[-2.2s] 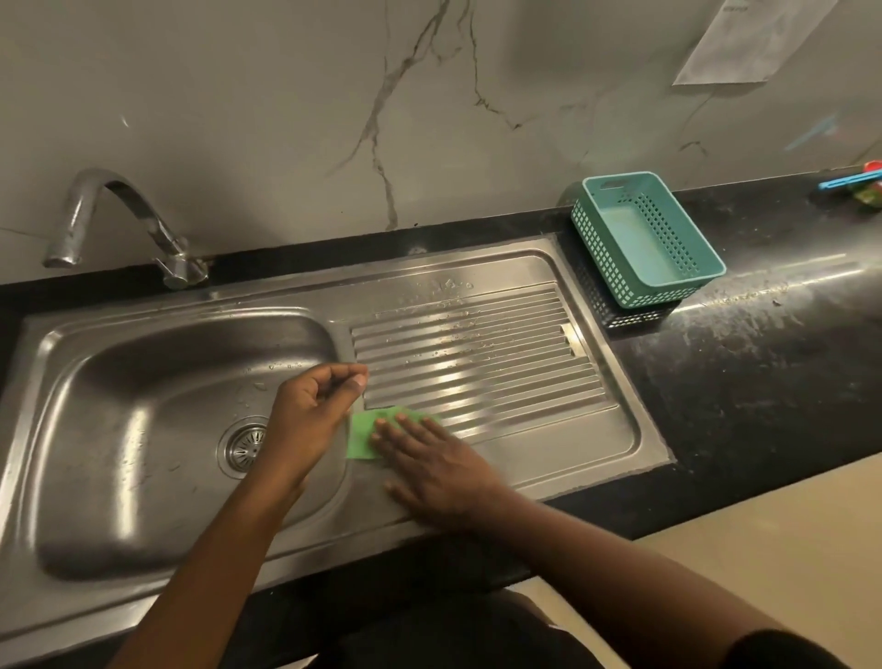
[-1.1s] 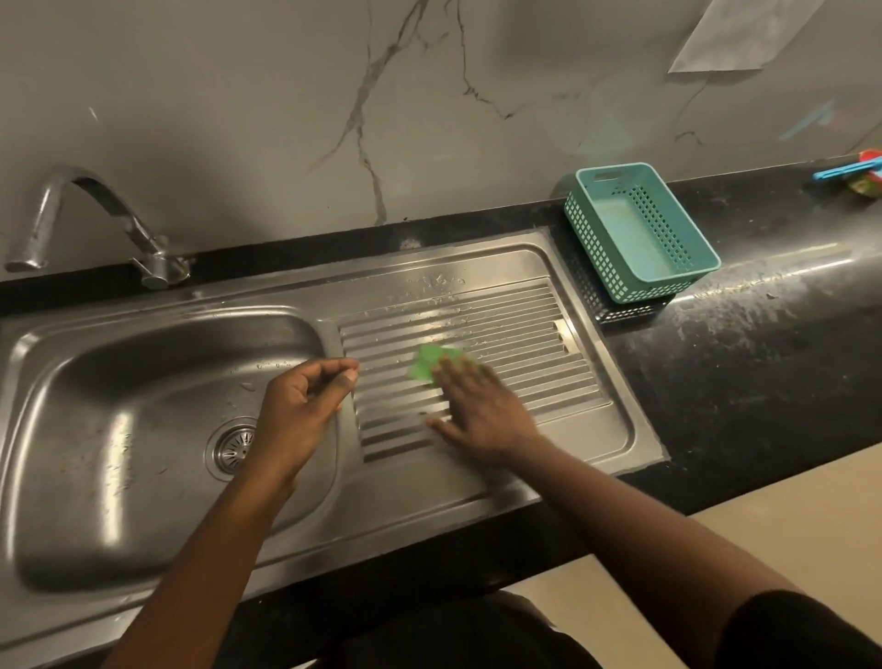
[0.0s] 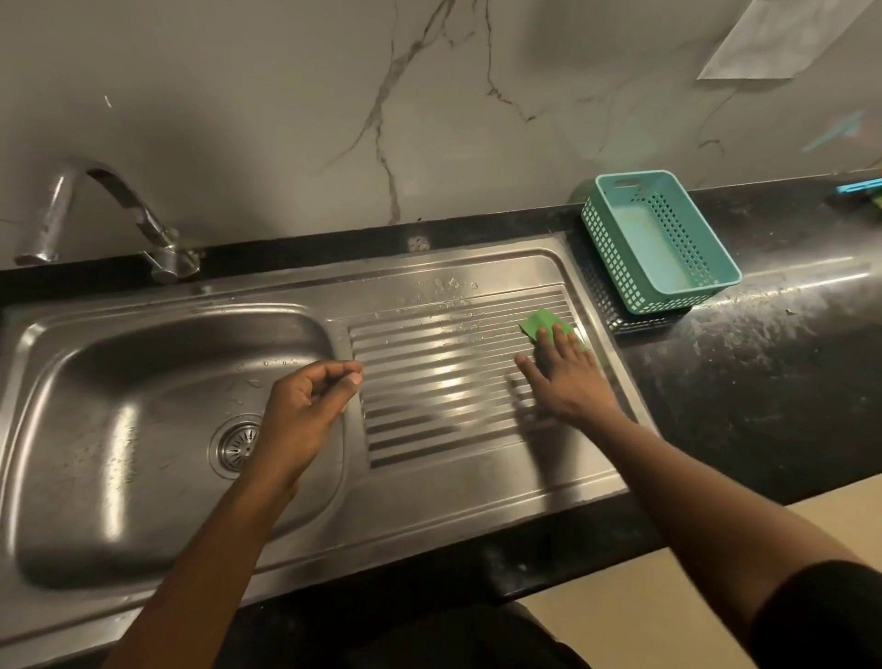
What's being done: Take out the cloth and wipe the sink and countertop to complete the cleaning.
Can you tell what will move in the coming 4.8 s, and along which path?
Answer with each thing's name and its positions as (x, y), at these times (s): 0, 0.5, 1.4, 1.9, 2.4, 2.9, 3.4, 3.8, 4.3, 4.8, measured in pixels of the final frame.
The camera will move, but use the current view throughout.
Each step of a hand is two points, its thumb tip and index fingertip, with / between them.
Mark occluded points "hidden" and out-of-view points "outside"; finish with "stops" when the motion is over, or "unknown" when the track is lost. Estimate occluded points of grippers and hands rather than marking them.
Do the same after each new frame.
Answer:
green cleaning cloth: (547, 330) (370, 369) (382, 363) (525, 318) (550, 311) (388, 333) (478, 321) (511, 325) (342, 394) (405, 373)
left hand: (353, 375)/(360, 362) (344, 381)/(353, 368) (344, 378)/(353, 363) (362, 373)/(370, 360) (357, 377)/(364, 362) (325, 387)/(333, 375) (336, 384)/(344, 371) (334, 384)/(342, 370) (317, 377)/(327, 362) (342, 366)/(350, 352)
right hand: (520, 353)/(548, 325) (324, 435)/(344, 374) (346, 410)/(360, 363) (528, 333)/(532, 304) (521, 333)/(543, 307) (357, 373)/(387, 338) (472, 355)/(478, 323) (462, 344)/(503, 329) (328, 457)/(320, 410) (436, 413)/(431, 402)

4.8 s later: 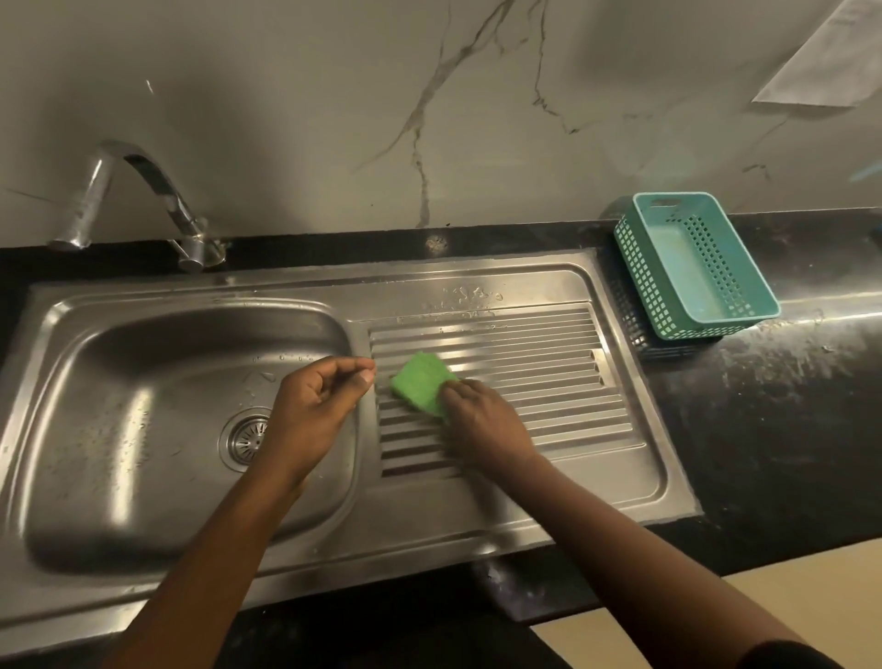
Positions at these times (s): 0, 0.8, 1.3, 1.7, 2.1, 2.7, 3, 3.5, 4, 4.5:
green cleaning cloth: (425, 382) (371, 362) (570, 345) (404, 357) (572, 331) (422, 347) (389, 345) (576, 306) (385, 305) (567, 304)
left hand: (366, 375)/(374, 361) (367, 386)/(375, 372) (357, 386)/(368, 373) (341, 385)/(350, 370) (359, 386)/(368, 373) (349, 386)/(358, 372) (372, 385)/(380, 373) (366, 392)/(374, 379) (354, 386)/(363, 374) (358, 388)/(366, 374)
right hand: (453, 426)/(448, 414) (368, 415)/(362, 386) (575, 384)/(582, 349) (385, 393)/(387, 342) (570, 377)/(570, 338) (397, 375)/(410, 328) (399, 400)/(382, 356) (550, 328)/(573, 306) (353, 352)/(376, 315) (549, 329)/(562, 314)

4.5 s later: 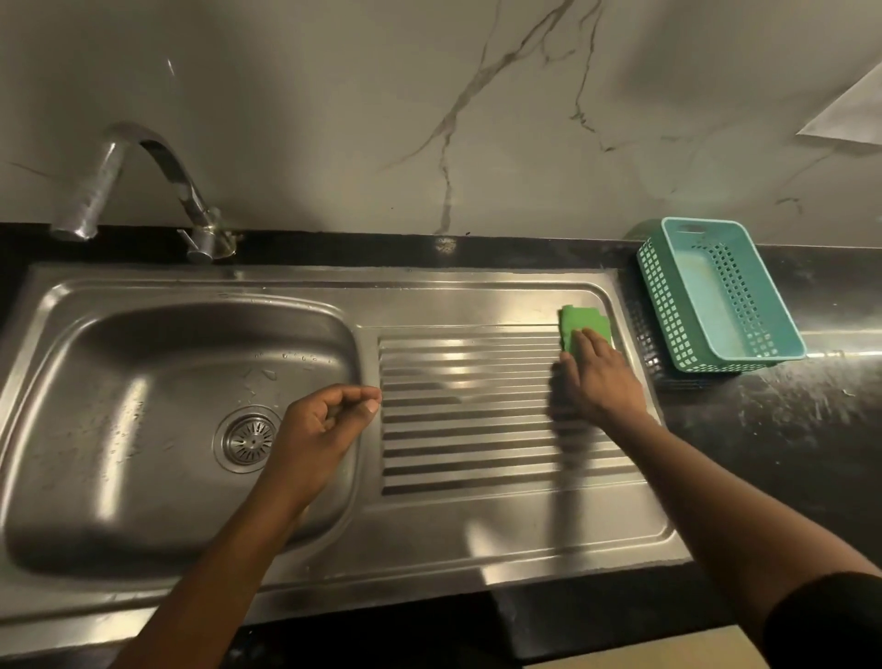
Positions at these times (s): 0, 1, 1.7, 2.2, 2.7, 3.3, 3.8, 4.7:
green cleaning cloth: (586, 328) (565, 306) (347, 359) (570, 343) (575, 338) (387, 302) (377, 430) (482, 450)
left hand: (368, 405)/(377, 391) (362, 402)/(369, 390) (360, 400)/(367, 387) (375, 400)/(383, 385) (356, 401)/(364, 388) (279, 418)/(290, 405) (319, 424)/(330, 411) (307, 445)/(320, 430)
right hand: (566, 352)/(579, 337) (549, 333)/(563, 307) (374, 408)/(352, 372) (584, 316)/(583, 316) (548, 336)/(585, 321) (364, 327)/(390, 288) (372, 469)/(358, 424) (298, 462)/(299, 423)

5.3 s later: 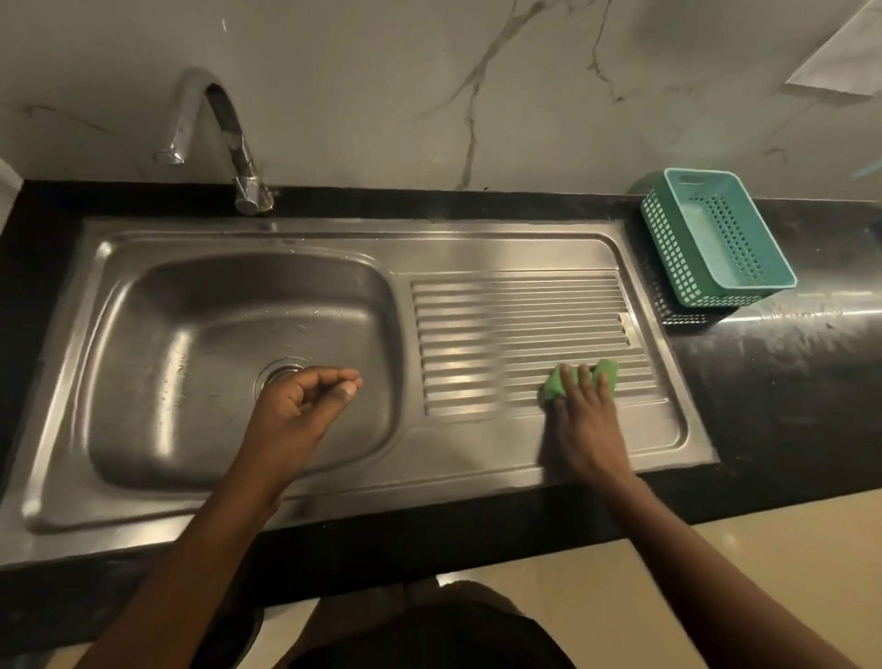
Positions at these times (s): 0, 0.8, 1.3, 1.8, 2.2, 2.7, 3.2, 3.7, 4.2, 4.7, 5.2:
green cleaning cloth: (580, 379) (503, 428) (405, 478) (84, 517) (363, 471) (260, 487) (290, 481) (116, 516) (13, 403) (48, 408) (72, 371)
left hand: (348, 387)/(358, 374) (291, 469)/(302, 446) (119, 492)/(128, 473) outside outside (0, 478)/(21, 452) outside outside outside outside outside
right hand: (563, 398)/(575, 365) (516, 423)/(498, 398) (366, 502)/(377, 453) (30, 601)/(40, 529) (356, 500)/(355, 479) (234, 517)/(239, 507) (283, 510)/(280, 490) (119, 542)/(91, 517) (19, 412)/(15, 405) (59, 427)/(41, 419) (110, 389)/(58, 387)

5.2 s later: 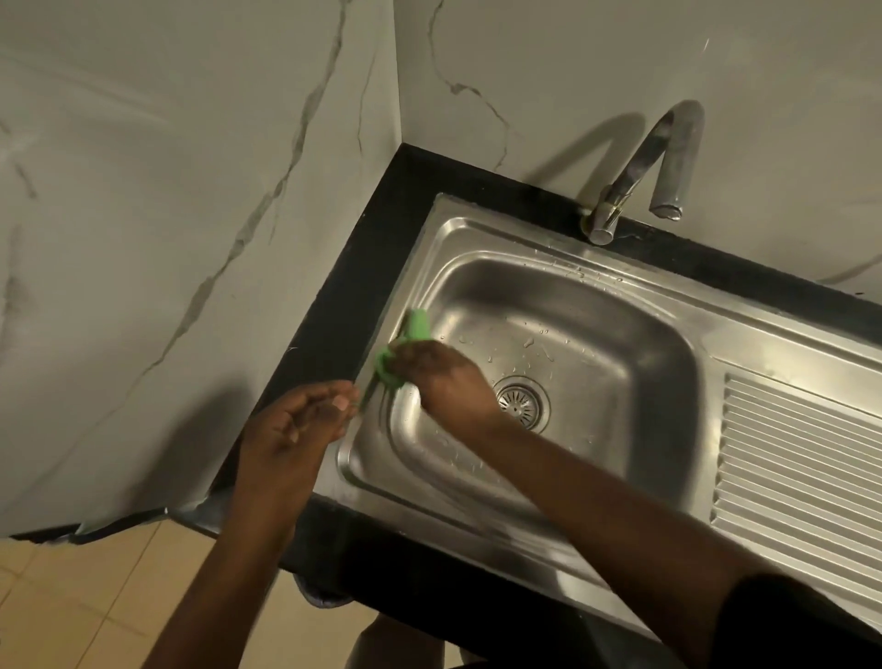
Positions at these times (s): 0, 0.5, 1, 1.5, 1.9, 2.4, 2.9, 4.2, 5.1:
green cleaning cloth: (404, 348) (441, 214) (392, 331) (485, 228) (611, 274) (668, 288) (551, 271) (641, 284) (630, 285)
left hand: (343, 405)/(352, 388) (360, 407)/(365, 396) (384, 419)/(389, 400) (398, 427)/(395, 412) (428, 423)/(428, 404) (449, 440)/(458, 424) (468, 429)/(469, 414) (529, 463)/(546, 451) (488, 472)/(499, 450)
right hand: (426, 376)/(389, 357) (447, 234)/(446, 218) (412, 361)/(379, 331) (459, 262)/(451, 208) (608, 315)/(594, 254) (649, 324)/(692, 274) (564, 303)/(550, 245) (654, 321)/(647, 278) (622, 295)/(632, 296)

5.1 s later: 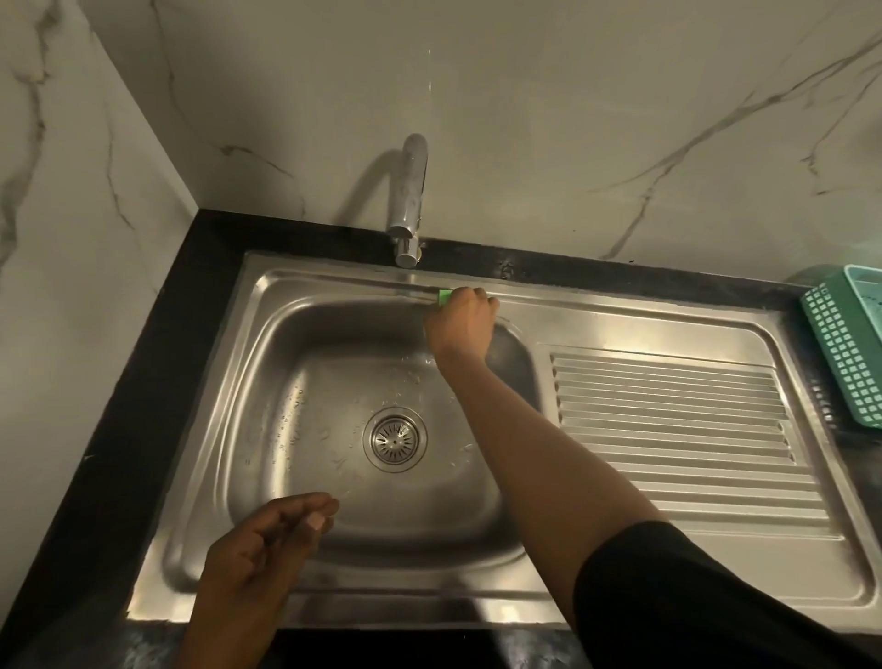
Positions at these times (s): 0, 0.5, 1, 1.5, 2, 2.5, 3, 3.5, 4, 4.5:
green cleaning cloth: (449, 297) (610, 320) (633, 326) (462, 299) (482, 303) (288, 282) (224, 421) (254, 606) (488, 596) (696, 613)
left hand: (315, 524)/(326, 495) (353, 525)/(367, 508) (353, 517)/(368, 498) (320, 509)/(334, 485) (302, 518)/(315, 494) (219, 546)/(233, 518) (257, 534)/(262, 514) (243, 590)/(260, 568) (303, 600)/(323, 588) (439, 662)/(466, 649)
right hand: (444, 307)/(455, 306) (630, 317)/(622, 305) (596, 329)/(629, 318) (437, 331)/(458, 293) (465, 329)/(480, 289) (276, 321)/(279, 278) (245, 457)/(210, 415) (274, 608)/(253, 567) (525, 627)/(476, 597) (740, 638)/(687, 614)

